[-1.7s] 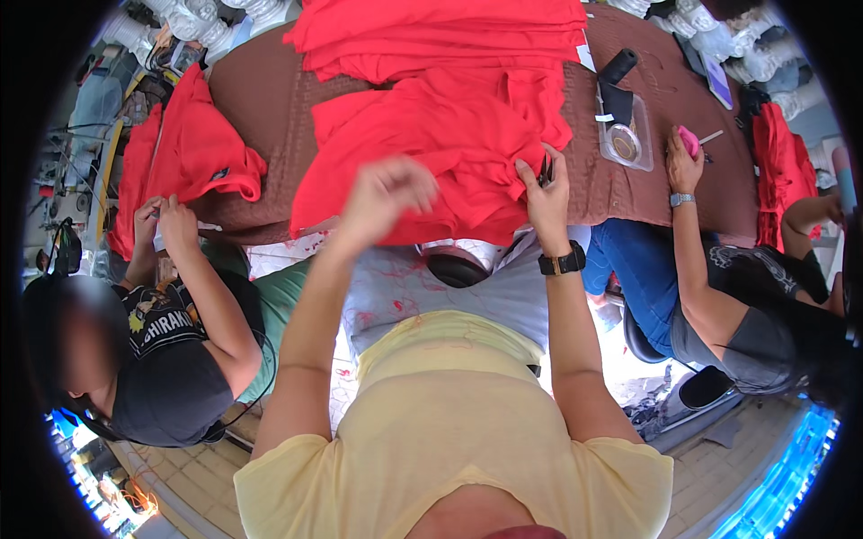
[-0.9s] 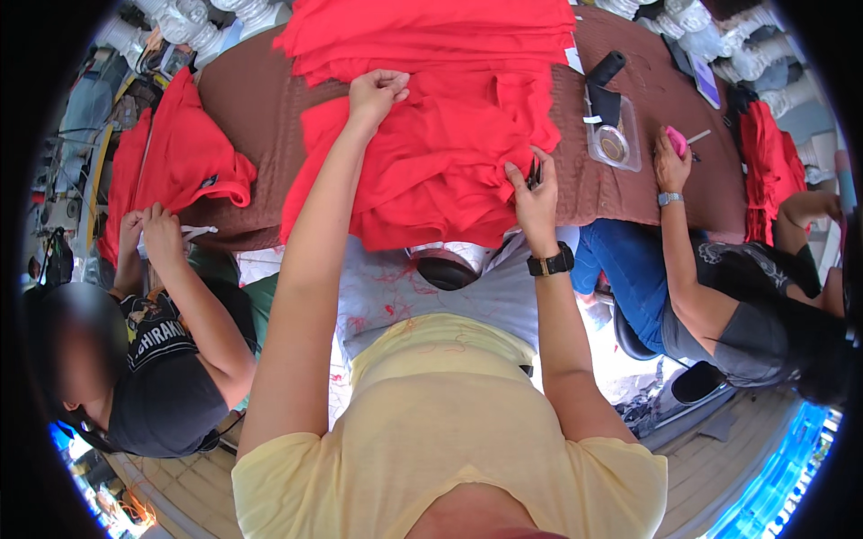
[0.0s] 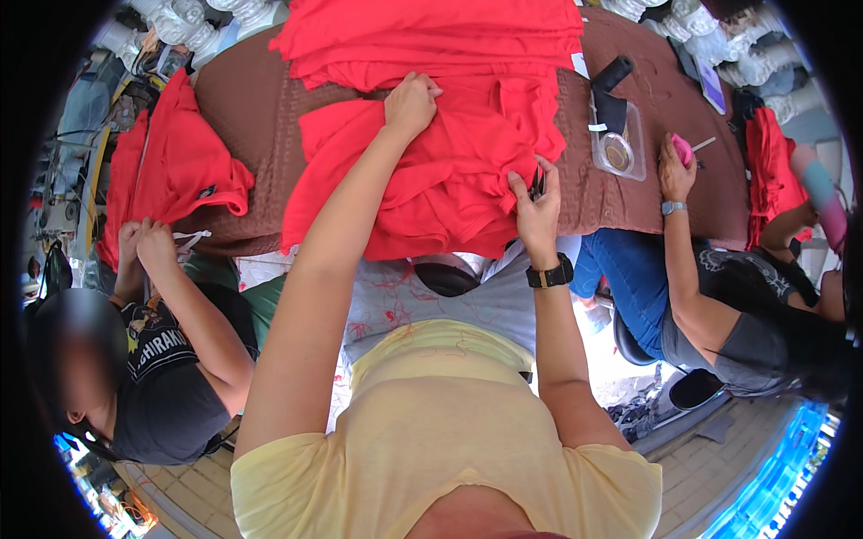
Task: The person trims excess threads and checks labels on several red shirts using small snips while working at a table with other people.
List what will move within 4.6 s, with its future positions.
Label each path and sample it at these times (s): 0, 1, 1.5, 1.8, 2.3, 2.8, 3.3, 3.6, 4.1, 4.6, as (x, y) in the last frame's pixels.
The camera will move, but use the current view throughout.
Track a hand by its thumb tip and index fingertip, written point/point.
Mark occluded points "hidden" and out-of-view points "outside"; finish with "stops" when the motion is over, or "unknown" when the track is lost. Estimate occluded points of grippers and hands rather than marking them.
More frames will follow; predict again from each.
red shirt: (438, 168) (430, 168) (425, 155) (429, 172) (425, 171) (426, 173) (428, 175) (441, 174) (424, 171) (427, 170)
small black thread snips: (537, 183) (535, 183) (541, 181) (562, 193) (539, 237) (510, 233) (537, 202) (546, 180) (501, 152) (507, 152)
left hand: (435, 88)/(431, 84) (433, 90)/(427, 85) (468, 199)/(467, 192) (512, 222)/(494, 203) (503, 197)/(497, 192) (498, 206)/(494, 210) (505, 211)/(491, 198) (453, 171)/(457, 157) (400, 158)/(394, 143) (441, 165)/(446, 152)
right hand: (511, 174)/(531, 157) (509, 172)/(530, 154) (517, 175)/(530, 155) (537, 182)/(556, 160) (541, 206)/(528, 213) (516, 205)/(495, 231) (523, 199)/(519, 176) (512, 172)/(516, 153) (471, 145)/(467, 151) (483, 143)/(476, 152)

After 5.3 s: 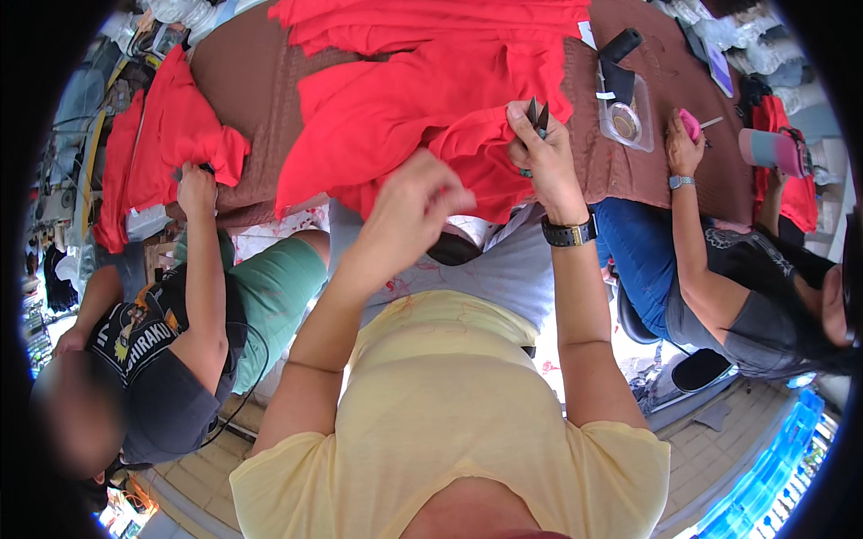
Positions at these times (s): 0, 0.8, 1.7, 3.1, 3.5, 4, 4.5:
small black thread snips: (530, 118) (536, 122) (495, 179) (583, 181) (578, 140) (567, 134) (557, 83)
left hand: (458, 201)/(448, 192) (463, 145)/(454, 144) (473, 168)/(471, 168) (320, 40)/(302, 21) (492, 100)/(497, 81) (397, 105)/(385, 90) (460, 44)/(443, 29)

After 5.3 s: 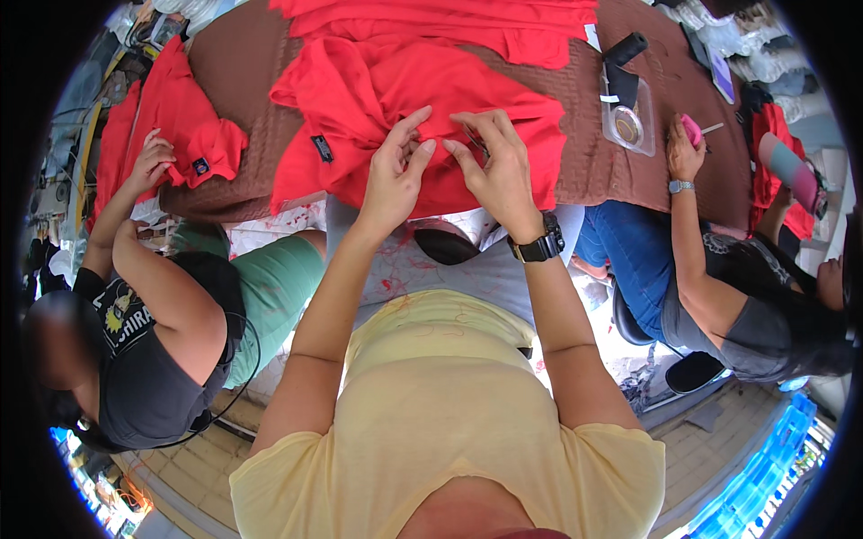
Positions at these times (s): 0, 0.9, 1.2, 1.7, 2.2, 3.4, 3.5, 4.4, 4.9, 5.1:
small black thread snips: (477, 141) (486, 163) (513, 161) (511, 161) (503, 206) (492, 189) (499, 214) (492, 140) (511, 151) (474, 184)
left hand: (434, 143)/(427, 109) (434, 151)/(438, 131) (432, 149)/(440, 133) (438, 157)/(444, 140) (462, 166)/(467, 156) (445, 181)/(442, 154) (441, 171)/(437, 139) (449, 143)/(441, 116) (438, 134)/(441, 134) (440, 140)/(440, 141)
right hand: (455, 145)/(457, 120) (460, 150)/(459, 139) (485, 150)/(479, 155) (485, 147)/(472, 154) (477, 184)/(481, 186) (467, 185)/(480, 169) (474, 201)/(483, 194) (465, 129)/(462, 127) (491, 125)/(493, 131) (481, 147)/(459, 189)

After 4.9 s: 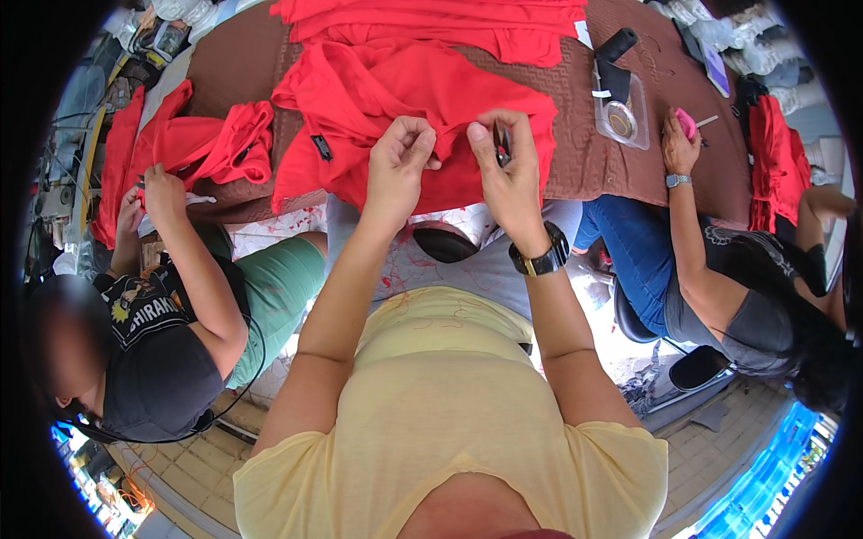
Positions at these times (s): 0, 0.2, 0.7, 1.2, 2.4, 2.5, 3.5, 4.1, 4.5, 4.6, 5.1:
small black thread snips: (502, 146) (467, 178) (464, 172) (503, 154) (500, 112) (501, 112) (509, 125) (466, 171) (471, 161) (504, 178) (487, 168)
left hand: (432, 132)/(435, 132) (434, 137)/(434, 138) (445, 147)/(441, 150) (443, 147)/(434, 130) (441, 123)/(439, 104) (441, 124)/(439, 105) (432, 124)/(433, 122) (446, 167)/(441, 164) (436, 169)/(429, 172) (425, 205)/(422, 203) (451, 154)/(438, 138)
right hand: (481, 120)/(484, 127) (472, 142)/(453, 184) (457, 140)/(455, 181) (474, 143)/(481, 123) (471, 104)/(466, 112) (472, 105)/(467, 113) (489, 104)/(485, 127) (471, 144)/(457, 183) (475, 139)/(465, 172) (498, 143)/(489, 156) (468, 164)/(468, 142)

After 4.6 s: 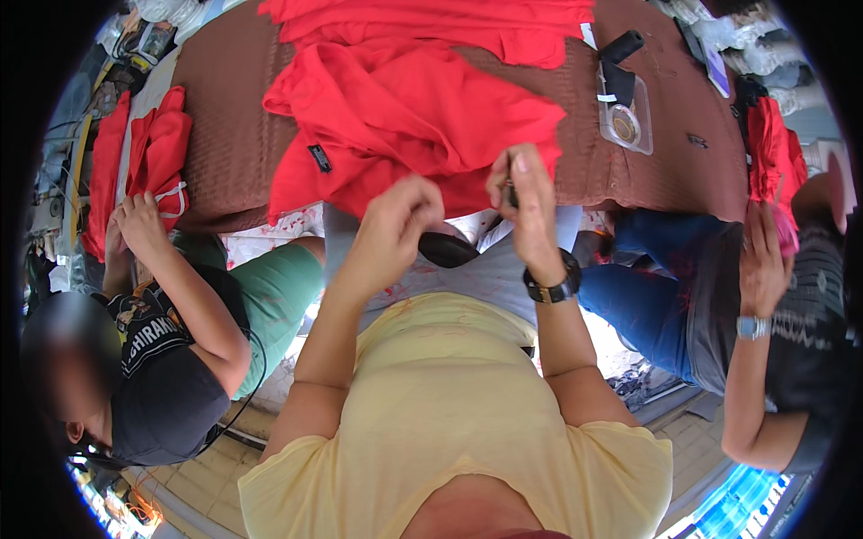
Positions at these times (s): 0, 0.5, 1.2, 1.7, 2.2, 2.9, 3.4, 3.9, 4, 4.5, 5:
small black thread snips: (512, 193) (492, 179) (496, 170) (446, 177) (454, 196) (461, 201) (539, 202) (486, 176) (493, 167) (496, 198) (486, 159)
left hand: (430, 219)/(427, 218) (454, 163)/(441, 146) (442, 153)/(435, 144) (429, 157)/(431, 160) (435, 169)/(434, 171) (441, 174)/(439, 175) (425, 242)/(420, 220) (442, 152)/(451, 137) (444, 154)/(454, 122) (418, 148)/(425, 104) (429, 114)/(454, 83)
right hand: (507, 157)/(496, 169) (472, 175)/(473, 152) (473, 158)/(473, 147) (457, 177)/(448, 206) (450, 168)/(448, 204) (452, 166)/(450, 199) (505, 201)/(509, 198) (446, 168)/(469, 151) (451, 158)/(468, 149) (450, 192)/(468, 187) (466, 143)/(469, 126)

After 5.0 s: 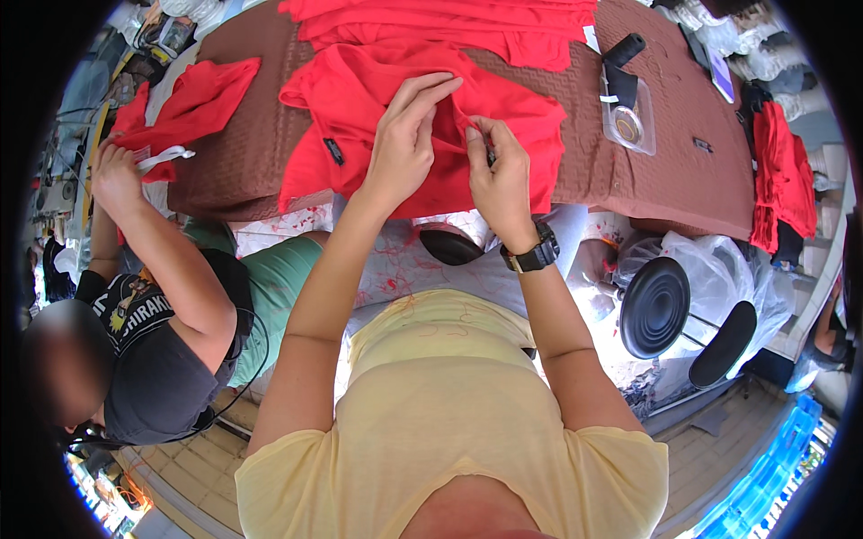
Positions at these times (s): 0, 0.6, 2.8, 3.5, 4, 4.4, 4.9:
red shirt: (425, 124) (428, 125) (435, 78) (443, 88) (442, 93) (451, 73) (395, 57)
small black thread snips: (489, 152) (515, 147) (635, 36) (528, 189) (554, 192) (584, 141) (472, 164)
left hand: (435, 107)/(459, 78) (444, 109)/(447, 115) unknown
right hand: (471, 136)/(473, 121) (485, 137)/(480, 134) (615, 33)/(614, 35) (505, 190)/(523, 171) (519, 183)/(544, 170) (565, 134)/(580, 127) (446, 158)/(450, 143)

